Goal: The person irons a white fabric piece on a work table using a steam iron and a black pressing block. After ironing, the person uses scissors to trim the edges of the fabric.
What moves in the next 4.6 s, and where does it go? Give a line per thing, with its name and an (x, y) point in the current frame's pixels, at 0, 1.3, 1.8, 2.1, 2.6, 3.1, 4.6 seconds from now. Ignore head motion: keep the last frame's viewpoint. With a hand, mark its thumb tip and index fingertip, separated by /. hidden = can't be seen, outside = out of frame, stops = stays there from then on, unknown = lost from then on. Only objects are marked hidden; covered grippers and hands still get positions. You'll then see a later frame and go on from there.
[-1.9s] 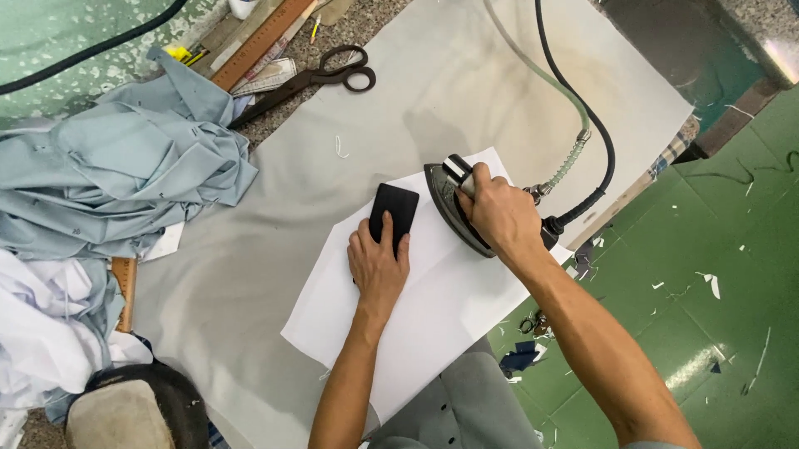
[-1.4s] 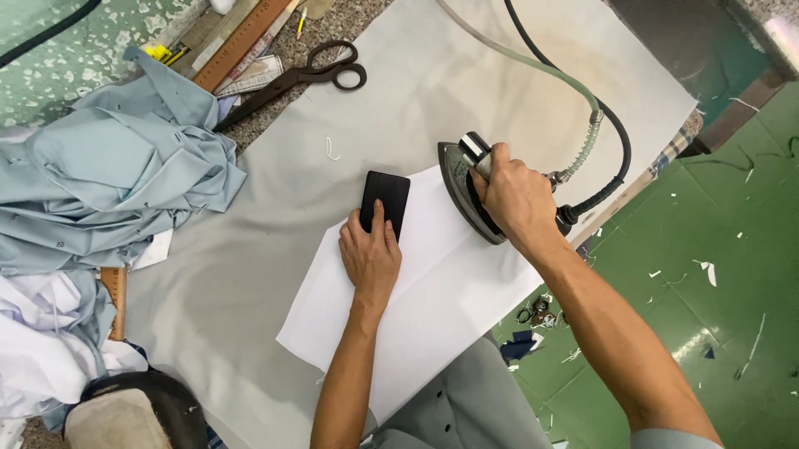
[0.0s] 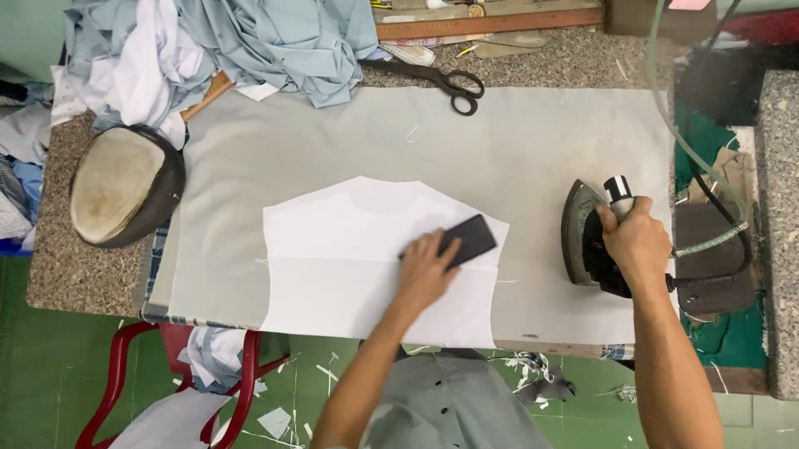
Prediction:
steam iron: (605, 243) (620, 229) stops
black pressing block: (454, 246) (172, 263) stops
white fabric shirt panel: (381, 268) (381, 268) (380, 287) (355, 347) (347, 153) (364, 312) (394, 188)
left hand: (458, 269)/(457, 239) (310, 231)/(294, 197) (271, 270)/(272, 273) (223, 305)/(228, 300) (118, 159)/(122, 169) (219, 362)/(220, 365) (300, 317)/(297, 293)
right hand: (604, 206)/(635, 214) (501, 220)/(512, 201) (494, 267)/(495, 260) (517, 305)/(510, 310) (594, 152)/(581, 153) (531, 378)/(533, 385) (487, 306)/(495, 289)

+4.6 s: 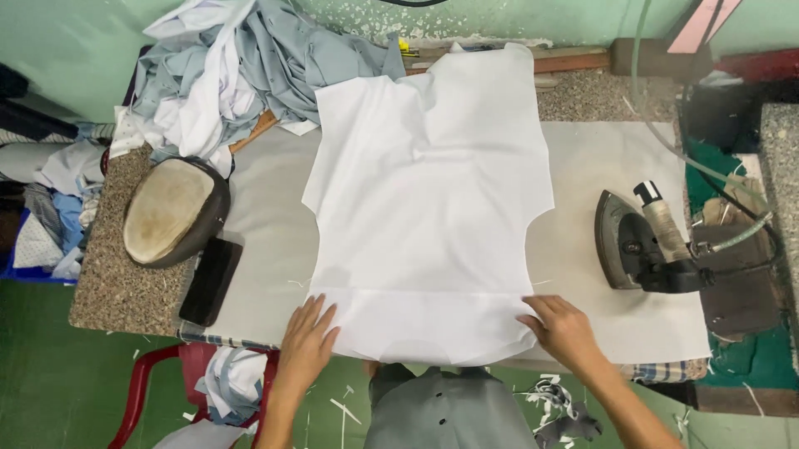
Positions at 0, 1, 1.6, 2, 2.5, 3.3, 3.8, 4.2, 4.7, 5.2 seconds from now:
steam iron: (642, 244) (642, 244) (642, 244) (642, 244) (642, 244) (496, 226) (345, 224) (343, 222) (351, 218) (329, 200)
black pressing block: (211, 282) (211, 282) (211, 282) (211, 282) (211, 282) (211, 282) (215, 273) (292, 290) (377, 271) (340, 249)
white fabric shirt panel: (427, 206) (422, 185) stops
left hand: (337, 329)/(334, 305) (342, 195)/(333, 176) (384, 244)/(377, 218) (343, 238)/(330, 211) (591, 289)/(577, 256) (299, 258)/(271, 252) (226, 273)/(193, 268) (304, 305)/(273, 283) (385, 282)/(380, 267) (353, 263)/(347, 240)
right hand: (518, 318)/(525, 301) (496, 195)/(515, 180) (402, 243)/(410, 217) (595, 315)/(608, 302) (651, 270)/(683, 239) (469, 215)/(483, 197) (307, 233)/(314, 212) (310, 230)/(312, 213) (317, 230)/(324, 210) (291, 209)/(301, 192)

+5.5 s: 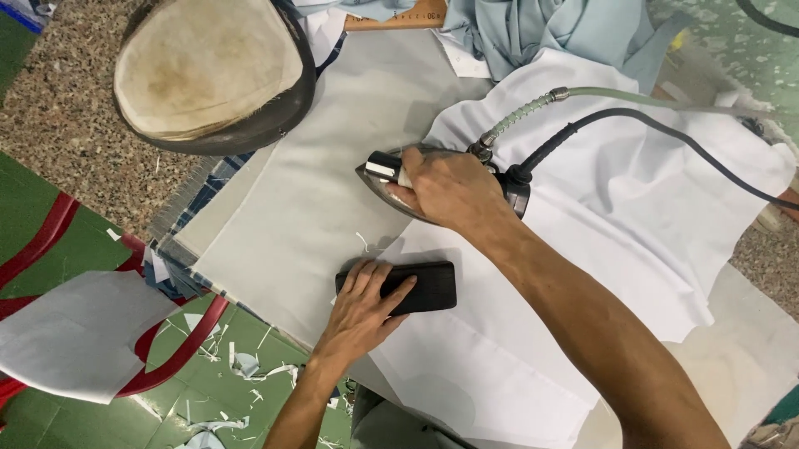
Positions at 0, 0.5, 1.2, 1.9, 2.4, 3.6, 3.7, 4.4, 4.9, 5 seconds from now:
steam iron: (437, 185) (497, 236) (663, 407) outside (584, 359) (491, 327) (487, 323) (445, 301) (446, 308) (446, 307)
black pressing block: (397, 288) (394, 287) (568, 302) outside outside (570, 403) (564, 395) (532, 422) (533, 384) (533, 372)
left hand: (406, 307)/(416, 279) (403, 304)/(407, 270) (538, 308)/(563, 277) outside/(609, 409) (352, 276)/(313, 249) (573, 407)/(584, 420) (571, 403)/(581, 418) (525, 416)/(517, 399) (577, 430)/(572, 391) (565, 401)/(570, 373)
right hand: (395, 190)/(418, 169) (480, 211)/(507, 218) (699, 391)/(700, 406) outside (573, 368)/(597, 329) (458, 324)/(488, 320) (454, 319)/(484, 315) (408, 298)/(436, 286) (412, 308)/(433, 283) (410, 309)/(434, 286)

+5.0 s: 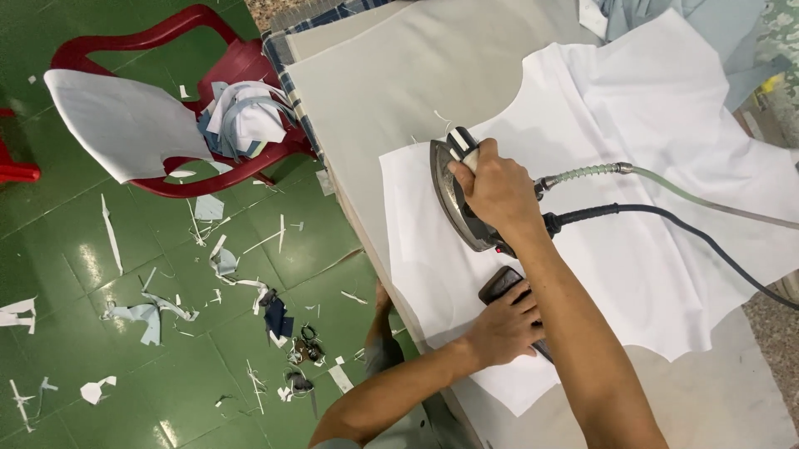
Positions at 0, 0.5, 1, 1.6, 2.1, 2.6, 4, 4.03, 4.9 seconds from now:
steam iron: (479, 197) (459, 167) (438, 134) (422, 113) (416, 100) (457, 57) (554, 318) (555, 321) (582, 360)
black pressing block: (522, 309) (495, 275) (486, 251) (488, 250) (485, 247) (477, 215) (487, 148) (489, 148) (523, 250)
left hand: (539, 353)/(556, 325) (496, 307)/(518, 290) (480, 282)/(518, 262) (483, 290)/(523, 259) (480, 278)/(517, 259) (500, 247)/(505, 240) (461, 149)/(477, 136) (461, 149)/(477, 136) (472, 253)/(508, 255)
right hand: (457, 163)/(484, 163) (427, 145)/(457, 143) (405, 114)/(439, 110) (388, 94)/(418, 90) (377, 91)/(409, 76) (418, 54)/(448, 34) (522, 298)/(542, 304) (523, 301)/(544, 307) (615, 336)/(603, 362)

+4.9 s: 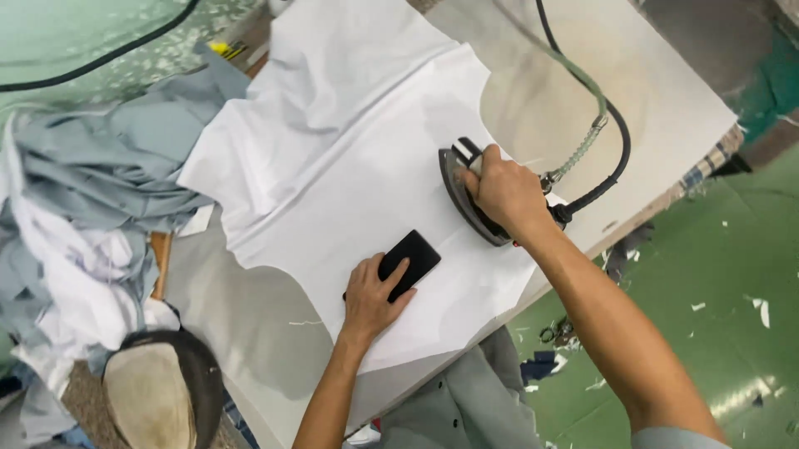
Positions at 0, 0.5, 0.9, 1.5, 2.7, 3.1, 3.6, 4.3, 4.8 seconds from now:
steam iron: (489, 196) (527, 183) (538, 181) (553, 178) (617, 89) (620, 90) (594, 113) (286, 279) (385, 200)
black pressing block: (396, 271) (420, 256) (422, 257) (421, 259) (518, 177) (503, 190) (341, 316) (338, 356) (332, 302)
left hand: (413, 289)/(408, 261) (433, 276)/(426, 246) (434, 277)/(427, 247) (434, 280)/(427, 247) (539, 191)/(539, 161) (520, 204)/(527, 173) (363, 314)/(338, 296) (368, 344)/(330, 343) (356, 306)/(337, 278)
right hand: (460, 173)/(489, 172) (508, 142)/(537, 153) (521, 140)/(548, 152) (534, 135)/(561, 149) (637, 134)/(650, 76) (608, 72)/(620, 43) (561, 106)/(562, 87) (265, 309)/(263, 278) (346, 197)/(371, 181)

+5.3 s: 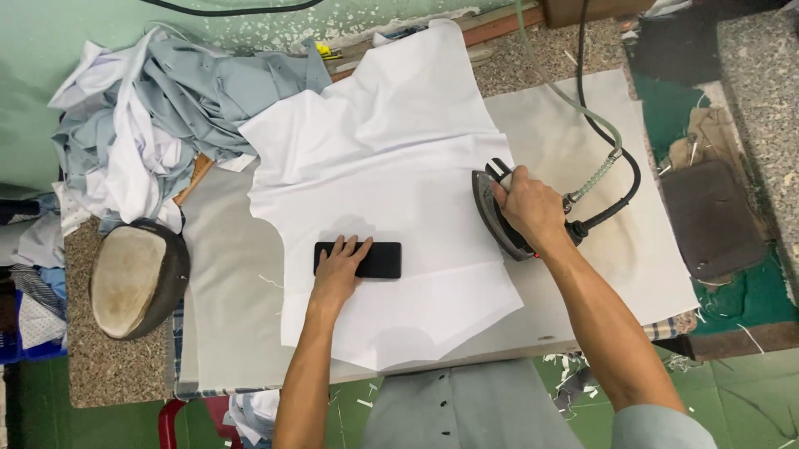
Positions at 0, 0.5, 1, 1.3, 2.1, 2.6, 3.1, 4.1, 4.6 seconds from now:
steam iron: (516, 216) (599, 253) (604, 255) (596, 252) (300, 307) (291, 329) (372, 316) (597, 268) (631, 233)
black pressing block: (357, 259) (456, 209) (451, 228) (340, 257) (195, 352) (188, 354) (301, 305) (474, 274) (503, 265)
left hand: (354, 281)/(371, 241) (457, 230)/(465, 189) (451, 249)/(455, 216) (346, 279)/(334, 248) (218, 349)/(183, 356) (212, 351)/(177, 357) (322, 313)/(295, 300) (484, 292)/(479, 261) (514, 283)/(510, 253)
right hand: (495, 184)/(517, 190) (576, 226)/(601, 229) (585, 225)/(611, 227) (579, 227)/(607, 219) (274, 313)/(291, 292) (271, 350)/(282, 325) (362, 354)/(364, 327) (591, 279)/(587, 247) (647, 278)/(657, 234)

